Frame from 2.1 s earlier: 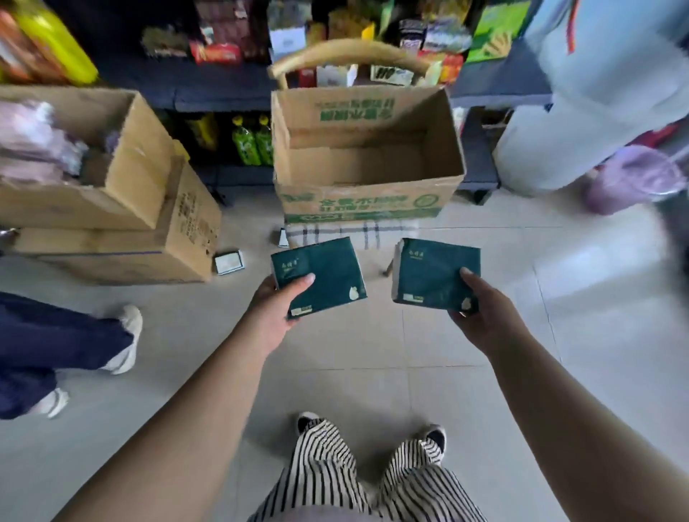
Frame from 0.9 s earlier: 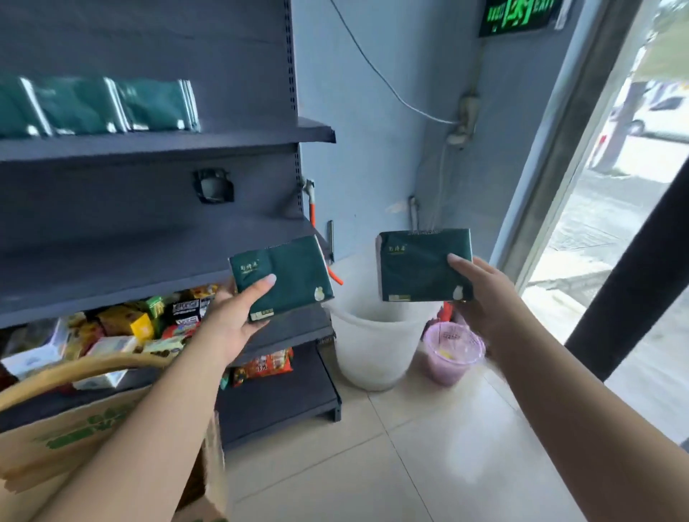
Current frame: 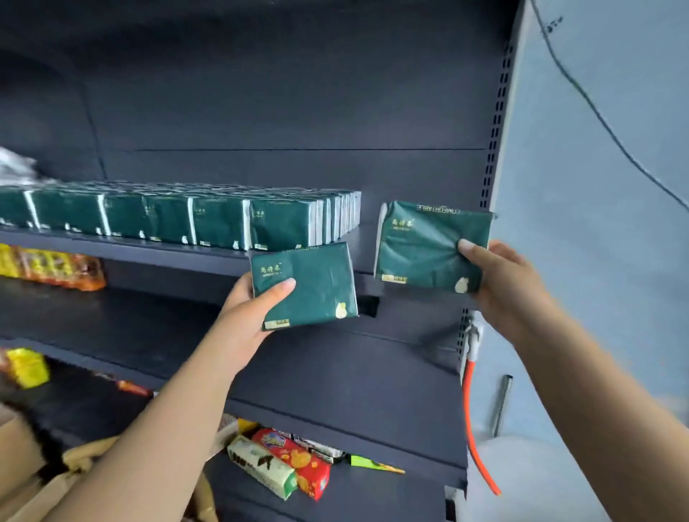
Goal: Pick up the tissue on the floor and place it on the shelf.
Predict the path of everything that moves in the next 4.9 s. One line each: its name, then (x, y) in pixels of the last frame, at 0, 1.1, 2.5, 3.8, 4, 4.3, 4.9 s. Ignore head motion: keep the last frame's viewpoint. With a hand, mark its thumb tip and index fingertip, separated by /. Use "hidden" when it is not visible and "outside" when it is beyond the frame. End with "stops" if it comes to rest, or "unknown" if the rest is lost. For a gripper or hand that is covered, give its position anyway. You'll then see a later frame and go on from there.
dark green tissue pack: (433, 248) (420, 209) (391, 193) hidden hidden hidden hidden
dark green tissue pack: (305, 286) (361, 234) (386, 226) (376, 213) (376, 213) (376, 213) hidden
left hand: (289, 280)/(286, 265) (365, 219)/(341, 214) (368, 226)/(354, 207) (359, 242)/(359, 244) (343, 257)/(342, 265) (224, 363)/(222, 374) outside
right hand: (455, 245)/(461, 246) (425, 208)/(437, 213) (401, 215)/(401, 204) (394, 222)/(410, 228) (387, 237)/(404, 226) (299, 351)/(317, 334) outside

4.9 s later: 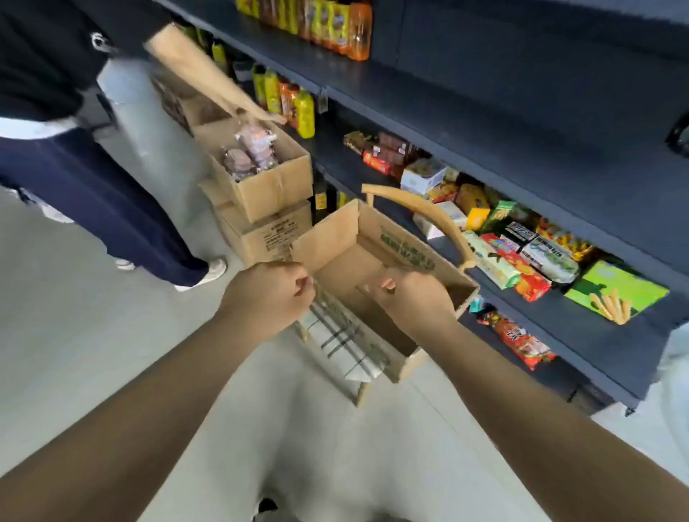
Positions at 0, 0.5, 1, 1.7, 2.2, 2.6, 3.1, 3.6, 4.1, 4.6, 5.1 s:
dark green tissue pack: hidden (278, 281) (278, 281) (278, 281) (279, 283) (271, 292) (264, 296) (266, 299) (263, 299) (265, 296) (226, 309)
dark green tissue pack: hidden hidden (324, 303) (324, 303) (324, 303) (324, 303) (324, 303) (324, 303) (327, 304) (301, 300) (248, 301)
left hand: (309, 269)/(297, 281) (158, 281)/(163, 287) (183, 217)/(184, 225) (247, 268)/(248, 272) (240, 298)/(239, 300) (257, 291)/(255, 298) (258, 281)/(260, 297) (262, 292)/(264, 288) (261, 294)/(263, 295) (264, 289)/(265, 290) (226, 298)/(227, 301)
right hand: (366, 277)/(376, 285) (224, 279)/(236, 286) (233, 226)/(240, 236) (273, 279)/(273, 288) (283, 282)/(290, 290) (279, 296)/(279, 297) (279, 292)/(273, 298) (271, 301)/(281, 297) (325, 304)/(334, 317) (300, 303)/(301, 304) (253, 299)/(258, 307)

